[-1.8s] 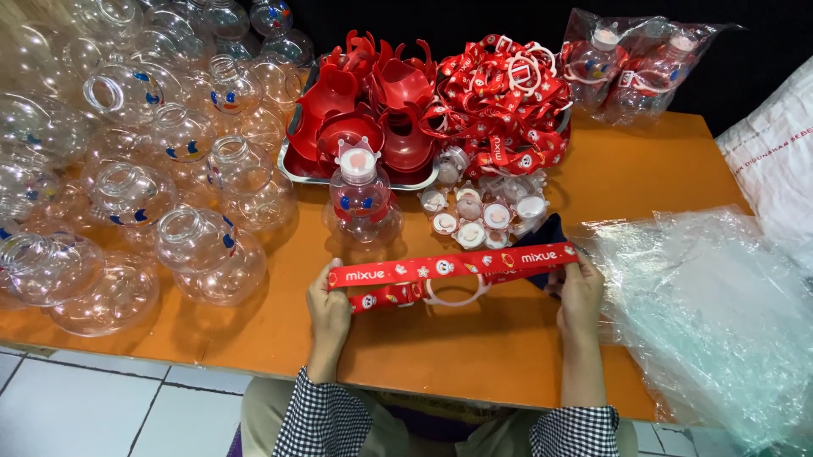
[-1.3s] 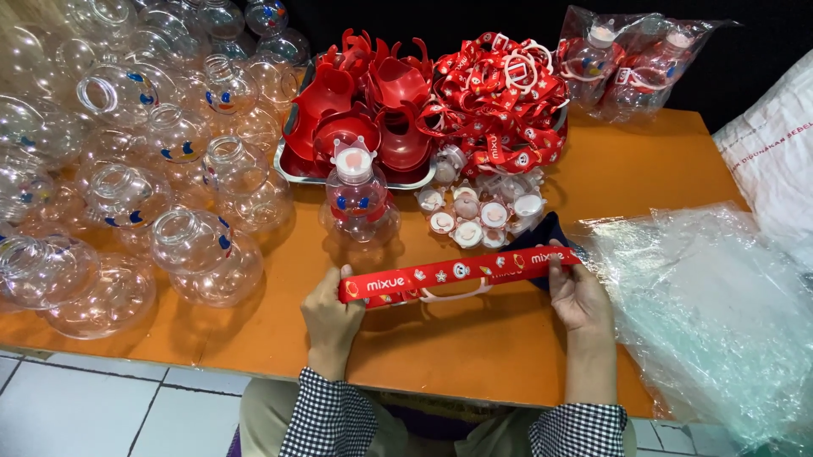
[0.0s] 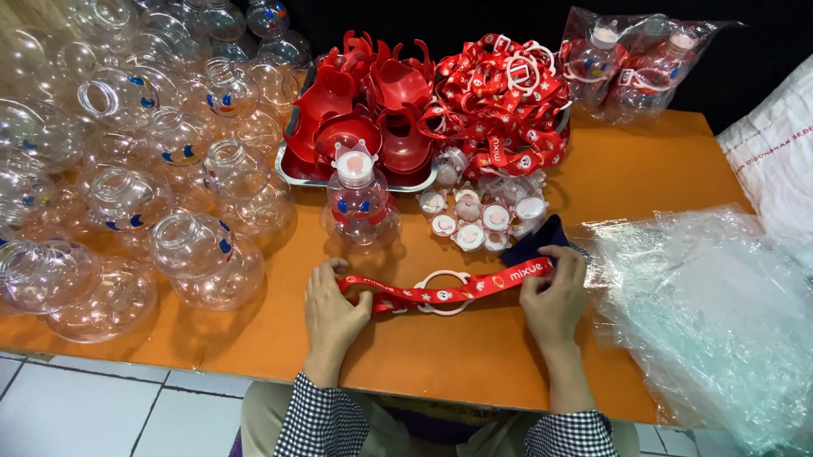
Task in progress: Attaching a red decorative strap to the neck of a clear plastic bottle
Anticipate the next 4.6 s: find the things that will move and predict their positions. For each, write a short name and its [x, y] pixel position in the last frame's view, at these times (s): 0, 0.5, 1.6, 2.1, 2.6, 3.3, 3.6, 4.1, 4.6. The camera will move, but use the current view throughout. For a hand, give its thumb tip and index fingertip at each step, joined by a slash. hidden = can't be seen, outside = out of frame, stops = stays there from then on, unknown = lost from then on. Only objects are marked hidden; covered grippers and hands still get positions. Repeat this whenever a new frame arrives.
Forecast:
red printed strap with white ring: [443, 293] [438, 296] [448, 315] [424, 323] [432, 328] [436, 282] [442, 261] [401, 247] [409, 250]
clear snowman bottle with white cap: [360, 204] [360, 204] [360, 204] [360, 204] [360, 204] [344, 203] [380, 242] [433, 289] [442, 293]
left hand: [364, 296]/[345, 267] [404, 327]/[391, 296] [376, 296]/[373, 305] [353, 308]/[345, 310] [361, 245]/[310, 204] [375, 223]/[313, 180] [410, 270]/[347, 218] [455, 317]/[402, 260] [466, 330]/[410, 267]
right hand: [538, 281]/[541, 253] [451, 316]/[446, 293] [465, 300]/[474, 300] [491, 304]/[502, 309] [454, 346]/[463, 300] [446, 304]/[444, 281] [449, 279]/[448, 261] [461, 283]/[463, 268] [474, 238]/[471, 238]

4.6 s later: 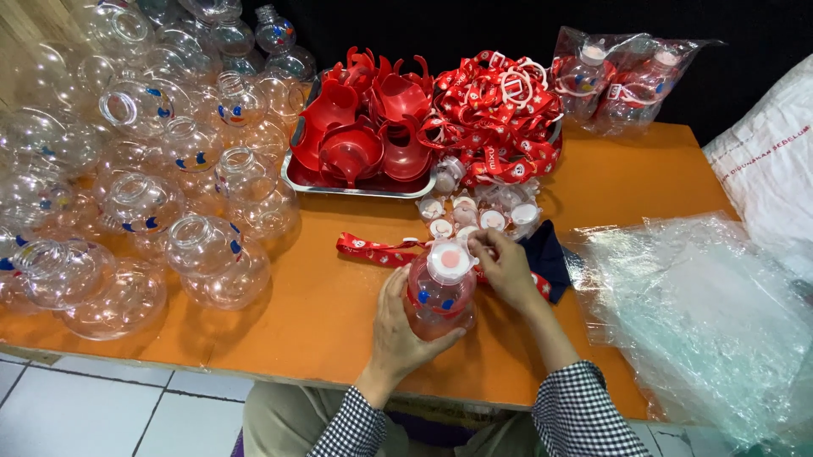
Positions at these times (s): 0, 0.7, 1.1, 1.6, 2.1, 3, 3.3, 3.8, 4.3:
red printed strap with white ring: [409, 254] [430, 249] [433, 251] [429, 266] [437, 265] [438, 266] [453, 275] [450, 277] [445, 280]
left hand: [464, 328]/[410, 268] [463, 329]/[410, 270] [463, 329]/[415, 270] [464, 330]/[414, 273] [457, 327]/[404, 272] [391, 269]/[388, 256] [434, 242]/[425, 239] [420, 248]/[416, 256] [429, 240]/[415, 267]
right hand: [471, 242]/[468, 242] [477, 254]/[472, 251] [480, 255]/[472, 252] [464, 267]/[459, 264] [470, 286]/[466, 277] [459, 290]/[468, 251] [498, 247]/[480, 230] [475, 248]/[471, 246] [458, 246]/[447, 256]

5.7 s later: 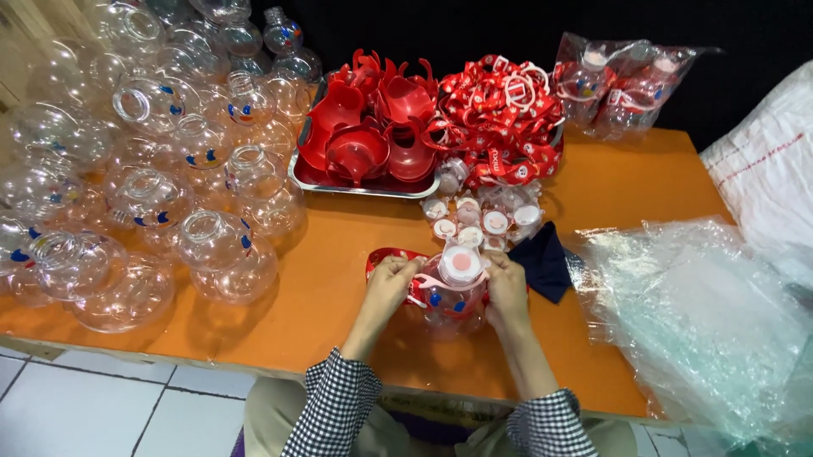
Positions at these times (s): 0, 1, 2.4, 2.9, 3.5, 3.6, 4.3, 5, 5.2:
red printed strap with white ring: [445, 284] [441, 285] [453, 297] [447, 298] [448, 300] stops
left hand: [424, 267]/[425, 279] [454, 324]/[435, 273] [470, 305]/[433, 298] [470, 306]/[432, 301] [468, 301]/[430, 297] [468, 307]/[430, 288] [459, 308]/[427, 250] [471, 333]/[437, 252] [475, 323]/[432, 254]
right hand: [466, 257]/[469, 267] [465, 253]/[463, 260] [479, 299]/[488, 283] [472, 283]/[481, 256] [475, 308]/[487, 254] [475, 306]/[488, 254] [468, 305]/[482, 267] [485, 299]/[484, 270] [481, 300]/[482, 269]

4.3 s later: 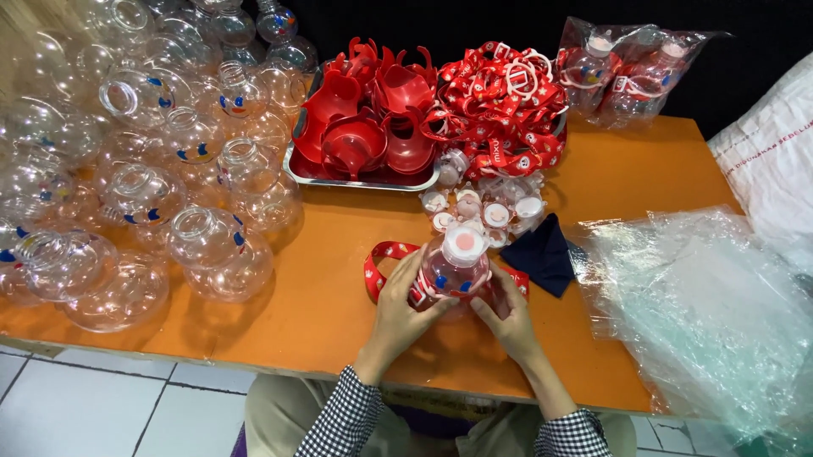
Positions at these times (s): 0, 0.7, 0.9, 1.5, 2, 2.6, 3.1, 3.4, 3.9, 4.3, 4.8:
red printed strap with white ring: [445, 294] [445, 297] [446, 299] [452, 295] [454, 295] [430, 287] [424, 284] [418, 276] [416, 266] [419, 266] [451, 291]
left hand: [459, 304]/[425, 244] [470, 329]/[435, 246] [475, 319]/[430, 248] [481, 305]/[429, 243] [481, 311]/[429, 244] [435, 310]/[421, 266] [435, 302]/[423, 295] [425, 274]/[415, 285] [413, 265]/[402, 267] [425, 262]/[406, 249] [478, 311]/[441, 229]
right hand: [468, 300]/[482, 261] [485, 293]/[485, 263] [481, 294]/[482, 263] [495, 301]/[492, 273] [491, 295]/[490, 276] [441, 291]/[471, 230] [445, 301]/[466, 241] [440, 301]/[467, 240] [454, 311]/[458, 253] [445, 308]/[452, 243] [496, 292]/[488, 239]

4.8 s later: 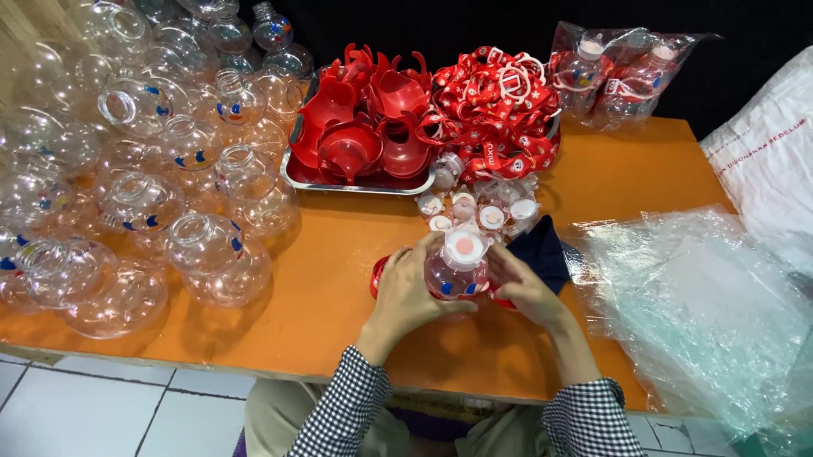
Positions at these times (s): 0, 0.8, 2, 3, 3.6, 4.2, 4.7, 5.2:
red printed strap with white ring: [450, 293] [464, 293] [467, 297] [430, 282] [437, 284] [457, 301] [461, 298] [465, 289]
left hand: [477, 313]/[440, 232] [482, 311]/[454, 244] [479, 318]/[450, 248] [433, 280]/[422, 282] [427, 274]/[415, 279] [465, 326]/[441, 252] [460, 313]/[433, 243] [458, 319]/[411, 237]
right hand: [495, 295]/[487, 242] [494, 285]/[494, 316] [505, 268]/[495, 251] [439, 307]/[473, 231] [446, 311]/[473, 241] [468, 306]/[473, 260] [462, 309]/[480, 261] [461, 304]/[480, 257]

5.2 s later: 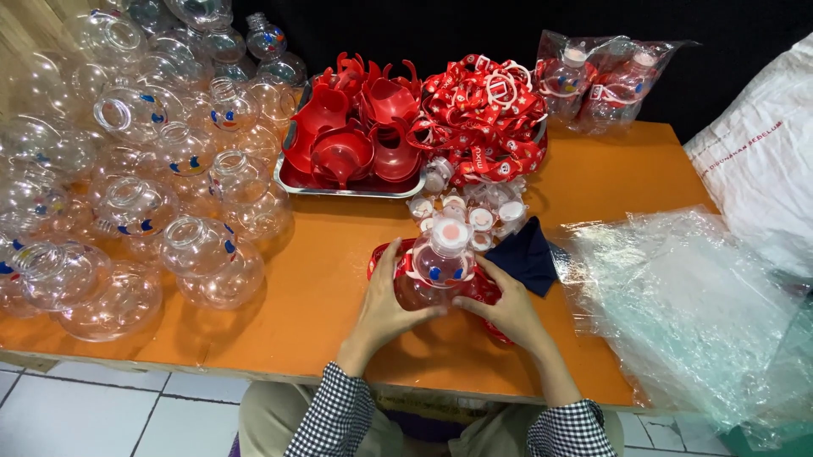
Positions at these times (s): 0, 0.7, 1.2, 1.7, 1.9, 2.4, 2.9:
red printed strap with white ring: [442, 282] [436, 274] [395, 229] [376, 216] stops
clear snowman bottle with white cap: [438, 265] [429, 260] [366, 219] [350, 209] stops
left hand: [446, 318]/[400, 239] [441, 310]/[394, 242] [383, 270]/[335, 210] [379, 261]/[303, 206] [399, 258]/[383, 231] [432, 226]/[430, 212] [452, 238]/[449, 211]
right hand: [450, 304]/[469, 257] [456, 297]/[462, 248] [448, 292]/[457, 258] [466, 268]/[473, 253] [476, 263]/[480, 250] [479, 239]/[480, 228] [480, 244]/[480, 225]

